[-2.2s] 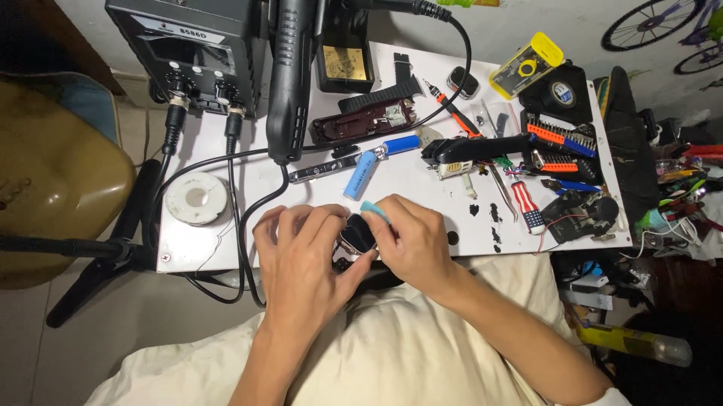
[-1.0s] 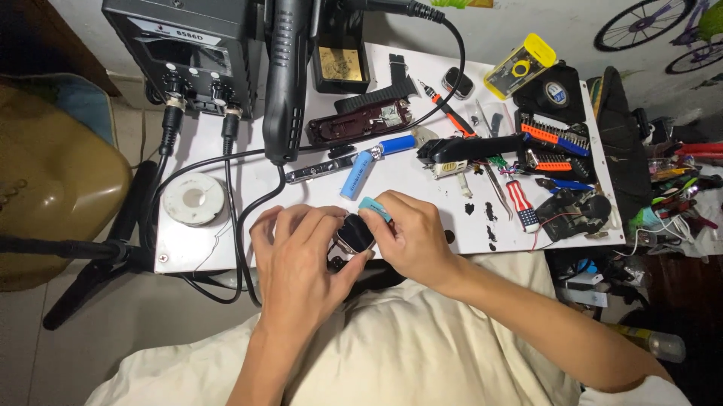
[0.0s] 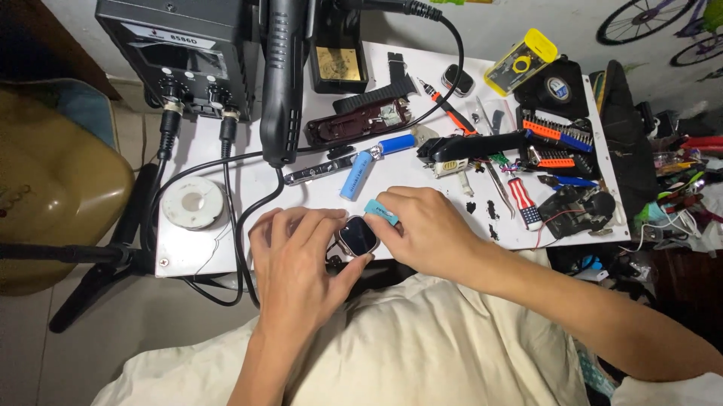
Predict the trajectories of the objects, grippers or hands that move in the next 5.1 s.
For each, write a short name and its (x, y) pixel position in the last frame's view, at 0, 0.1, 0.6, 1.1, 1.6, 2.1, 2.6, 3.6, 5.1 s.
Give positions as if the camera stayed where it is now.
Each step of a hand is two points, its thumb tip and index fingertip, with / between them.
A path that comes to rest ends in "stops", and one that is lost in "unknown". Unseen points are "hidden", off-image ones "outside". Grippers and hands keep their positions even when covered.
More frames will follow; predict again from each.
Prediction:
right hand: (370, 216)/(394, 224) (371, 215)/(396, 224) (375, 215)/(404, 228) (379, 219)/(407, 231) (377, 226)/(396, 230) (376, 223)/(398, 226) (377, 223)/(403, 228) (378, 221)/(399, 235) (384, 220)/(410, 236)

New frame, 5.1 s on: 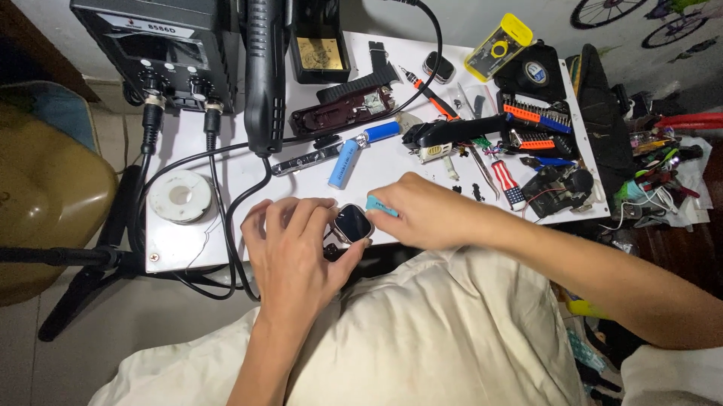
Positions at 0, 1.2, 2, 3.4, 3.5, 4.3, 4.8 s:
teal pry tool with metal blade: (380, 206) (376, 215) (401, 206) (396, 222) (396, 223) (389, 216) (386, 210)
left hand: (367, 238)/(337, 218) (364, 241)/(333, 222) (364, 230)/(338, 201) (359, 222)/(335, 205) (360, 222)/(334, 204) (358, 224)/(333, 209) (358, 221)/(332, 213)
right hand: (374, 210)/(400, 224) (369, 222)/(392, 235) (387, 210)/(405, 224) (384, 224)/(402, 229) (386, 226)/(407, 230) (382, 220)/(409, 233) (376, 213)/(400, 226)

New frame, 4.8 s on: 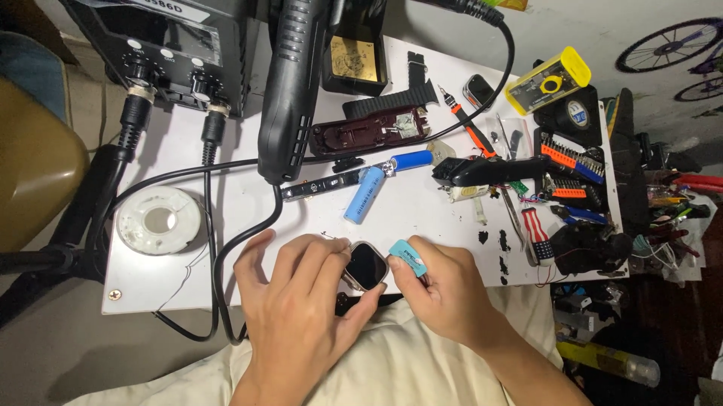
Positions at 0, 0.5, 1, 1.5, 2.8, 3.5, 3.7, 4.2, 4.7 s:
teal pry tool with metal blade: (407, 257) (406, 250) (406, 250) (404, 250) (400, 253) (399, 246) (396, 244) (398, 249) (398, 240)
right hand: (394, 259)/(421, 278) (393, 254)/(426, 270) (395, 255)/(425, 271) (393, 254)/(424, 267) (389, 255)/(417, 268) (387, 252)/(415, 266) (383, 251)/(407, 261) (386, 255)/(413, 267) (383, 249)/(427, 259)

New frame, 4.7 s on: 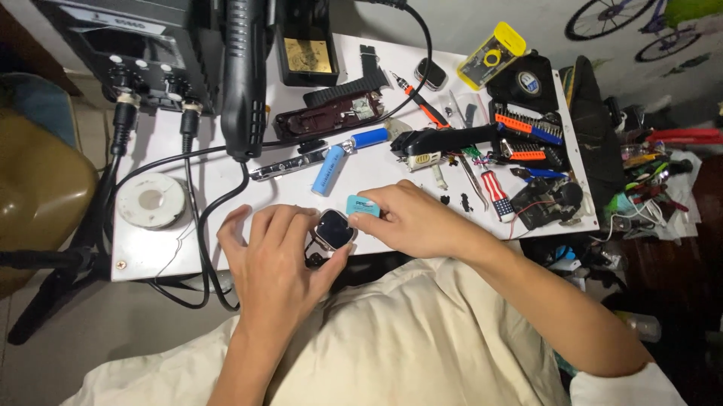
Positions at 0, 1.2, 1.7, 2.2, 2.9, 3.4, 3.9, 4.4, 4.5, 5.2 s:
teal pry tool with metal blade: (363, 208) (373, 222) (373, 224) (374, 220) (371, 221) (368, 225) (371, 215) (370, 216) (370, 212) (369, 203)
left hand: (349, 239)/(316, 223) (350, 233)/(321, 209) stops
right hand: (351, 217)/(390, 221) (361, 228)/(379, 226) (361, 230)/(386, 231) (364, 224)/(384, 230) (362, 223)/(385, 230) (359, 225)/(381, 233) (361, 221)/(390, 229) (359, 220)/(384, 227) (360, 217)/(385, 224) (358, 206)/(384, 218)

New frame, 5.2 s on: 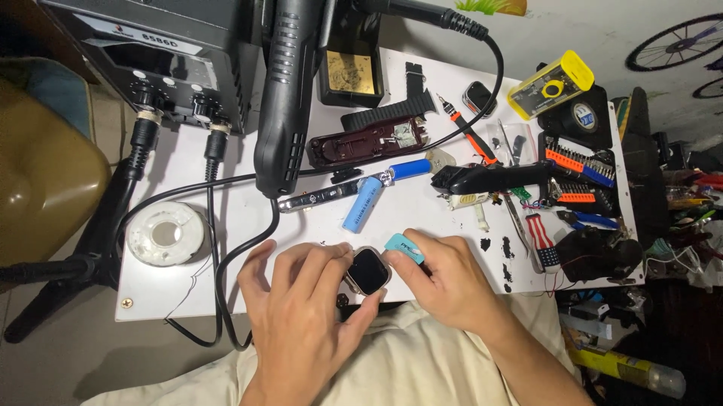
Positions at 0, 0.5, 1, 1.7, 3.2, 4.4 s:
teal pry tool with metal blade: (403, 248) (397, 252) (398, 245) (388, 247) (392, 243) (443, 234)
right hand: (391, 252)/(419, 267) (388, 257)/(416, 266) (386, 252)/(420, 263) (384, 256)/(415, 264) (382, 252)/(406, 260) (424, 241)/(436, 263)

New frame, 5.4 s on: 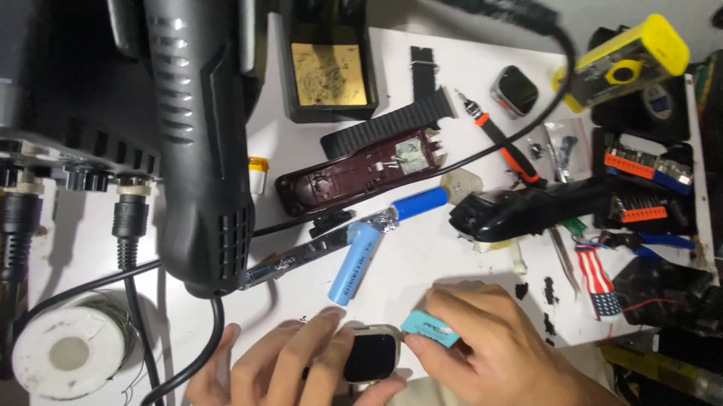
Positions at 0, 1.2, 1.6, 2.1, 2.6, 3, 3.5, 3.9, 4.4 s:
teal pry tool with metal blade: (429, 328) (428, 318) (428, 318) (467, 357) outside outside outside outside outside
silver smartwatch body with black screen: (368, 354) (372, 358) (374, 357) (351, 328) (349, 321) stops
left hand: (398, 364)/(347, 332) (385, 381)/(353, 338) (384, 381)/(350, 343) (371, 362)/(332, 313) outside outside outside outside outside
right hand: (410, 329)/(435, 336) (411, 323)/(439, 332) (405, 327)/(452, 356) (452, 381)/(473, 404) outside outside outside outside outside

